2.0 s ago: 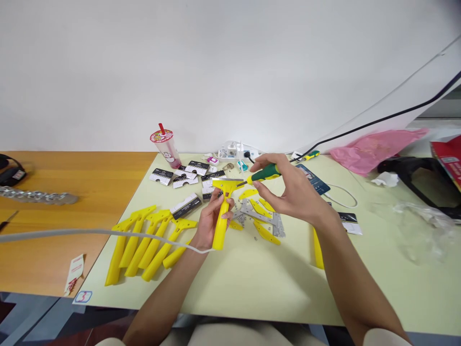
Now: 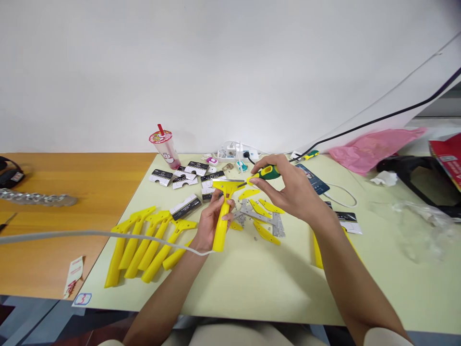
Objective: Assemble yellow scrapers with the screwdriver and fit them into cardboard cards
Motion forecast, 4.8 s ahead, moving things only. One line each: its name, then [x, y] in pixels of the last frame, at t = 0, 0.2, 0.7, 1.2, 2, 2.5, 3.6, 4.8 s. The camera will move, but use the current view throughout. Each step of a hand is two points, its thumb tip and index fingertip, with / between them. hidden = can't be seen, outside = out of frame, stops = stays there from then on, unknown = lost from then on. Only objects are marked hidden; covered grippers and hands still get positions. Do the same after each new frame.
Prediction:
green and yellow screwdriver: [265, 174] [262, 174] [261, 175] [264, 175] [265, 177] [272, 182] [272, 176] [300, 170]
right hand: [253, 182]/[255, 170] [256, 187]/[252, 167] [252, 186]/[254, 169] [253, 184]/[255, 168] [248, 186]/[258, 174] [246, 189]/[274, 180] [246, 173]/[280, 180] [268, 160]/[298, 166]

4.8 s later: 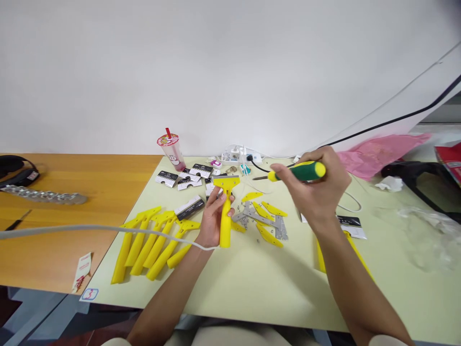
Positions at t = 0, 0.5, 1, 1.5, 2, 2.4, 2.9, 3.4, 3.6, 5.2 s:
green and yellow screwdriver: [301, 172] [294, 181] [291, 184] [278, 175] [272, 176] [272, 181] [316, 166] [391, 150] [416, 146] [354, 155]
yellow scraper with blade: [226, 209] [235, 174] [238, 183] [235, 200] [237, 205] [237, 203] [264, 179] [305, 145] [314, 135] [283, 134]
black and white cardboard card: hidden hidden hidden [212, 192] [212, 192] [212, 192] [222, 195] [222, 176] [228, 154] [247, 138]
left hand: [228, 195]/[220, 187] [230, 153]/[222, 124] [238, 169]/[232, 151] [245, 184]/[238, 180] [249, 186]/[243, 187] [244, 188]/[243, 189] [220, 204]/[219, 190] [221, 184]/[219, 168] [228, 165]/[221, 144] [231, 134]/[235, 132]

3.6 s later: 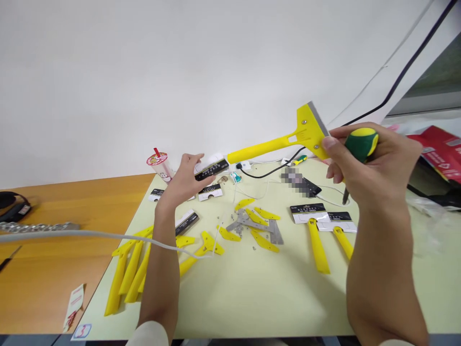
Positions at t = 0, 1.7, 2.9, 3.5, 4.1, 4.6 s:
green and yellow screwdriver: [361, 145] [315, 157] [314, 160] [299, 160] [294, 163] [292, 163]
yellow scraper with blade: [281, 143] [255, 145] [253, 141] [244, 162] [240, 179] [235, 190]
black and white cardboard card: [211, 167] [222, 152] [224, 144] [222, 170] [240, 179] [247, 169]
left hand: [214, 178]/[206, 158] [208, 150]/[215, 146] [212, 156]/[213, 143] [226, 182]/[226, 169] [246, 192]/[246, 183] [255, 179]/[250, 177]
right hand: [320, 141]/[326, 140] [289, 147]/[293, 148] [287, 148]/[291, 151] [272, 156]/[277, 159] [266, 162]/[271, 162] [262, 162]/[269, 164]

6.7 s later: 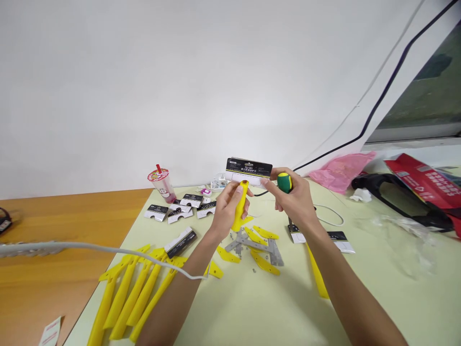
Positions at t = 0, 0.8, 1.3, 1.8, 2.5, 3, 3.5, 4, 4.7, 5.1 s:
green and yellow screwdriver: [285, 184] [287, 191] [283, 187] [346, 195] [331, 238] [346, 236] [297, 222] [275, 218] [264, 223] [260, 229]
yellow scraper with blade: [241, 197] [239, 203] [247, 222] [304, 228] [310, 264] [325, 263] [319, 270] stops
black and white cardboard card: [248, 172] [243, 178] [251, 193] [300, 196] [302, 238] [315, 238] [301, 242] stops
yellow scraper handle: [211, 271] [211, 271] [211, 271] [211, 271] [211, 271] [211, 271] [180, 279] [139, 297] [217, 180] [226, 192]
yellow scraper in cardboard card: [314, 262] [314, 262] [314, 262] [314, 262] [314, 262] [336, 264] [334, 257] stops
yellow scraper in cardboard card: [340, 246] [340, 246] [340, 246] [340, 246] [340, 246] [344, 283] [363, 272] stops
left hand: [245, 186]/[247, 189] [239, 186]/[241, 195] [253, 205]/[249, 214] [247, 214]/[256, 219] [115, 278]/[119, 282] [133, 283]/[130, 282] [195, 287]/[195, 275] [140, 281]/[135, 276] [216, 173]/[219, 167] [232, 181]/[229, 177]
right hand: [259, 180]/[268, 178] [256, 199]/[262, 173] [261, 194]/[261, 183] [315, 193]/[323, 192] [308, 236]/[315, 234] [323, 233]/[338, 236] [278, 226]/[286, 217] [268, 224]/[272, 222] [264, 236]/[260, 224] [257, 242]/[258, 231]

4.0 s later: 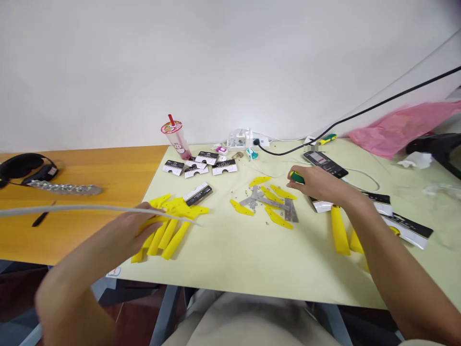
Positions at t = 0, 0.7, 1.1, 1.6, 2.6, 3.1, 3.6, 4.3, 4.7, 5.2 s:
green and yellow screwdriver: [297, 178] [283, 182] [278, 187] [270, 195] [329, 146] [312, 152] [306, 156] [297, 162] [282, 184] [284, 182]
yellow scraper handle: [153, 218] [240, 117] [251, 134] [243, 145] [247, 157] [258, 169] [259, 172] [255, 154] [252, 152] [250, 152]
grey metal blade: hidden hidden hidden [267, 200] [300, 137] [283, 150] [279, 153] [262, 130] [258, 126] [257, 128]
left hand: [163, 218]/[159, 215] [243, 96]/[246, 94] [261, 117]/[255, 117] [258, 130]/[249, 135] [265, 146]/[262, 146] [285, 158]/[280, 159] [287, 153]/[281, 163] [265, 129]/[260, 141] [259, 124]/[254, 140] [259, 127]/[255, 139]
right hand: [288, 183]/[292, 182] [281, 195]/[278, 183] [272, 199]/[274, 190] [266, 203]/[273, 200] [298, 141]/[303, 149] [282, 154]/[291, 160] [278, 155]/[292, 165] [278, 163]/[284, 168] [282, 194]/[278, 186] [280, 188]/[277, 182]

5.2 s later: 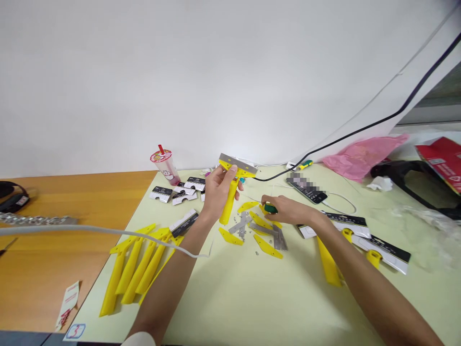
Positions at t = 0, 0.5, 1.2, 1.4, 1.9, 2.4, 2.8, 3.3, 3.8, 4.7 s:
green and yellow screwdriver: [270, 209] [284, 193] [305, 182] [309, 179] [305, 180] [301, 182] [296, 183] [285, 186] [280, 188] [279, 189]
yellow scraper handle: [232, 188] [234, 197] [234, 199] [234, 200] [233, 203] [232, 203] [232, 203] [232, 205] stops
grey metal blade: [238, 163] [247, 177] [249, 180] [251, 182] stops
yellow plastic clamp plate: [268, 215] [273, 200] [281, 179] [286, 176] [282, 176] [277, 178] [273, 179] [262, 185] [259, 188] [257, 190]
left hand: [239, 164]/[238, 172] [250, 176]/[245, 183] [253, 180]/[249, 186] [254, 182]/[250, 188] [254, 186]/[249, 192] [252, 185]/[249, 191] [254, 187]/[250, 192] [257, 188]/[253, 193] [260, 191]/[254, 197] [264, 197]/[259, 197]
right hand: [267, 215]/[264, 208] [265, 198]/[264, 185] [279, 178]/[283, 185] [282, 175]/[289, 184] [280, 175]/[284, 184] [275, 177]/[280, 184] [273, 179]/[276, 185] [262, 185]/[266, 188] [257, 188]/[263, 193] [255, 190]/[262, 194]

